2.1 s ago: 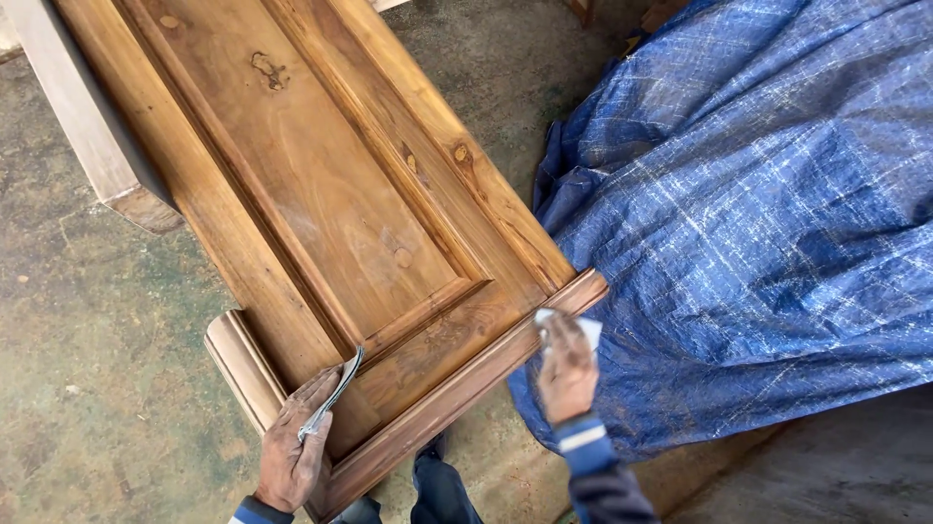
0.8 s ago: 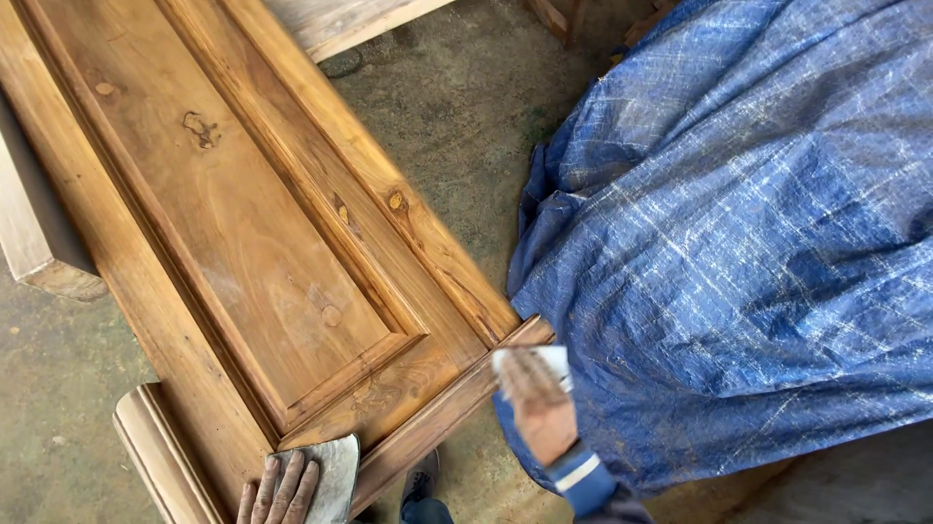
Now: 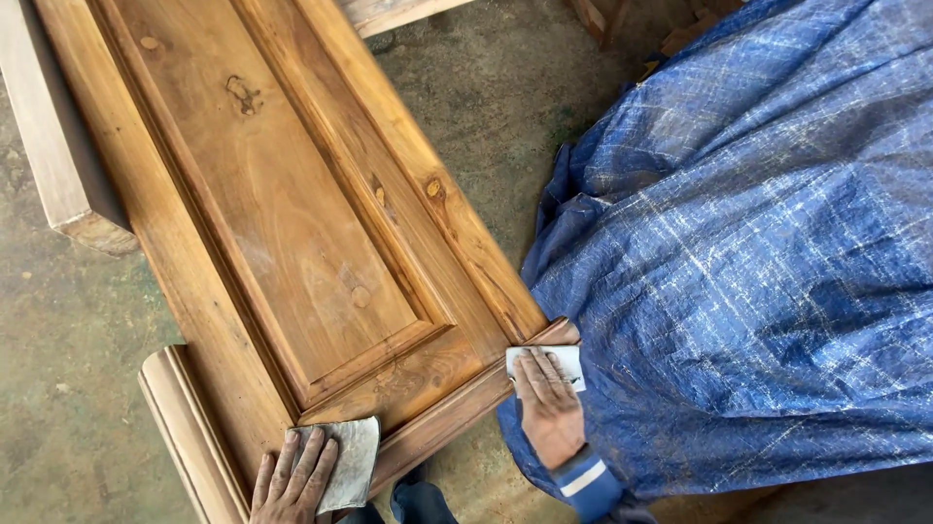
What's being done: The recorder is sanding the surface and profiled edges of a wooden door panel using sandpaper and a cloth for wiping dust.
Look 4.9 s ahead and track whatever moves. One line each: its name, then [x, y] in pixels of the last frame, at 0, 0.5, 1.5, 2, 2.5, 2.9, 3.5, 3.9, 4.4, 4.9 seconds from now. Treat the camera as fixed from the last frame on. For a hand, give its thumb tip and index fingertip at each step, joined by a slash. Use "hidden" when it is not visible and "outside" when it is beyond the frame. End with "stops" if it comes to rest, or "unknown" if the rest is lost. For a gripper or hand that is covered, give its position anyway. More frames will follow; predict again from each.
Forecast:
large folded grey sandpaper: [341, 461] [336, 466] [258, 434] [259, 437] [255, 442] [253, 442] [246, 424] [263, 421] [254, 424] [247, 423]
small pale blue sandpaper: [545, 368] [548, 369] [450, 435] [436, 465] [358, 498] [375, 500] [324, 519] [354, 510] outside outside
left hand: [354, 500]/[329, 444] [331, 492]/[323, 445] [244, 473]/[250, 418] [250, 470]/[248, 419] [246, 474]/[244, 423] [239, 478]/[234, 424] [241, 471]/[233, 416] [260, 457]/[252, 415] [257, 463]/[244, 418] [253, 462]/[239, 419]
right hand: [538, 369]/[533, 350] [523, 387]/[516, 359] [420, 456]/[413, 432] [403, 485]/[400, 462] [350, 494]/[343, 477] [389, 488]/[382, 470] outside/[323, 513] [344, 522]/[342, 510] outside outside

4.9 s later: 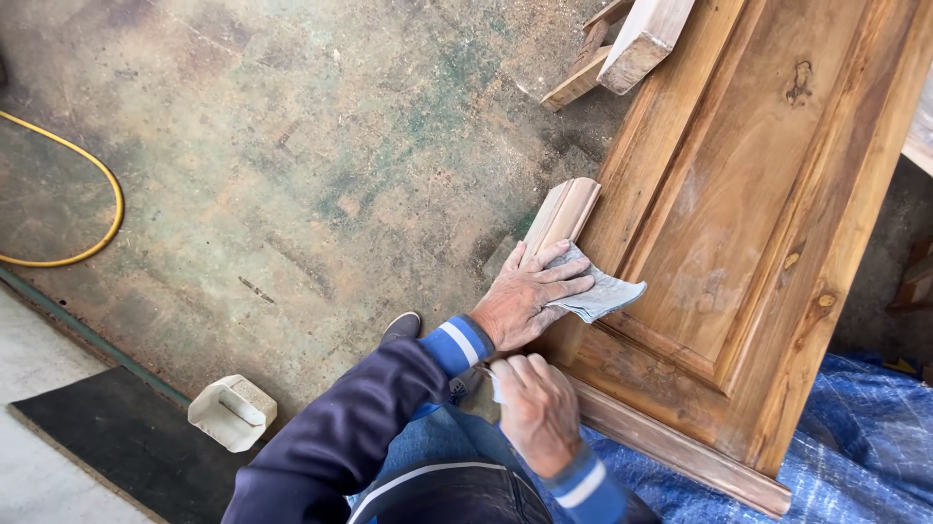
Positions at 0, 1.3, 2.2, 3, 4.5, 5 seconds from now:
large folded grey sandpaper: [592, 288] [580, 280] [575, 282] [573, 281] [624, 330] [633, 327]
small pale blue sandpaper: [501, 384] [660, 454] [533, 415] [467, 399] [747, 458] [770, 465]
left hand: [562, 313]/[591, 281] [567, 306]/[586, 282] [562, 307]/[576, 276] [565, 307]/[582, 280] [599, 359]/[620, 316] [607, 357]/[632, 317]
right hand: [506, 382]/[506, 377] [654, 447]/[651, 433] [532, 409]/[531, 399] [473, 398]/[479, 391] [729, 444]/[727, 437] [763, 454]/[757, 442]

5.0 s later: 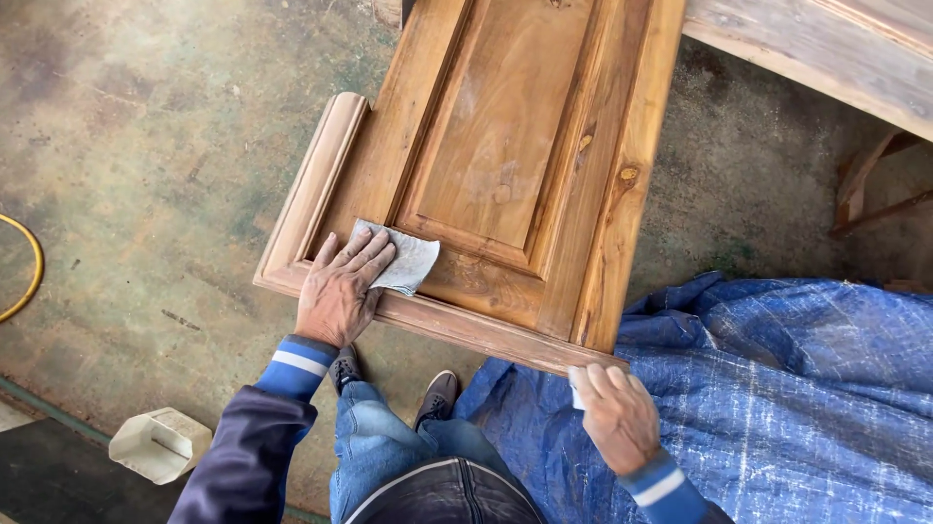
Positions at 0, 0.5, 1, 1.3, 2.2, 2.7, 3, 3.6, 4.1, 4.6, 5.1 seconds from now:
large folded grey sandpaper: [399, 258] [397, 259] [402, 257] [398, 259] [397, 259] [404, 252] [338, 202] [278, 193] [241, 177] [293, 223] [446, 330]
small pale blue sandpaper: [580, 390] [584, 401] [583, 381] [553, 387] [586, 391] [563, 370] [520, 343] [275, 302] [299, 294] [350, 316] [529, 370]
left hand: [378, 292]/[392, 246] [377, 293]/[393, 247] [380, 291]/[392, 245] [380, 291]/[391, 244] [375, 292]/[392, 244] [380, 287]/[393, 240] [332, 229]/[337, 191] [267, 212]/[297, 219] [224, 197]/[258, 186] [251, 241]/[294, 195] [410, 325]/[456, 307]
right hand: [574, 380]/[565, 368] [578, 396]/[574, 388] [582, 377]/[579, 370] [555, 377]/[551, 365] [589, 387]/[584, 374] [559, 370]/[555, 358] [514, 338]/[507, 328] [284, 306]/[279, 280] [291, 306]/[283, 278] [348, 320]/[349, 294] [523, 365]/[551, 367]

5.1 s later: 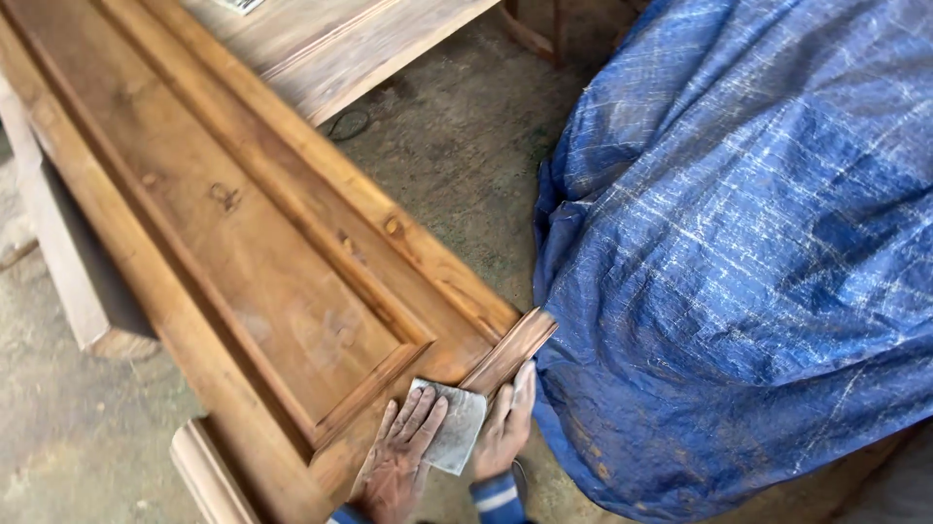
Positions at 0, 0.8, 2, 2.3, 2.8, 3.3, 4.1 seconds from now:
small pale blue sandpaper: [523, 383] [561, 363] [562, 350] [597, 331] [562, 324] [571, 353] [542, 406]
left hand: [424, 452]/[435, 404] [425, 449]/[436, 400] [431, 459]/[440, 408] [428, 452]/[438, 404] [426, 456]/[440, 401] [428, 458]/[451, 398] [439, 465]/[453, 401]
right hand: [515, 385]/[533, 362] [575, 344]/[570, 345] [564, 333]/[566, 328] [596, 317]/[603, 316] [553, 339]/[556, 336] [569, 360]/[560, 334] [551, 398]/[528, 376]

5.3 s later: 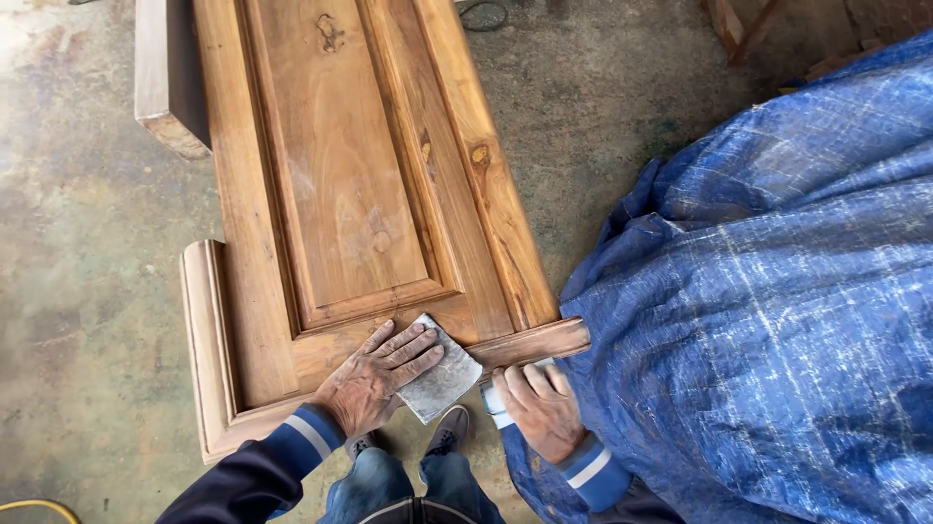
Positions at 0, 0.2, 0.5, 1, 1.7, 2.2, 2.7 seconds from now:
large folded grey sandpaper: [434, 370] [431, 368] [433, 370] [433, 371] [433, 341] [366, 306] [282, 316]
small pale blue sandpaper: [504, 399] [543, 382] [577, 371] [604, 364] [495, 386] [354, 412] [274, 436]
left hand: [400, 396]/[439, 346] [399, 396]/[440, 347] [397, 394]/[439, 345] [396, 390]/[441, 344] [413, 374]/[438, 330] [339, 327]/[362, 321] [250, 329]/[290, 318]
right hand: [509, 402]/[498, 372] [546, 383]/[533, 355] [570, 371]/[564, 349] [594, 354]/[597, 342] [502, 392]/[492, 358] [367, 416]/[356, 381] [305, 437]/[277, 406]

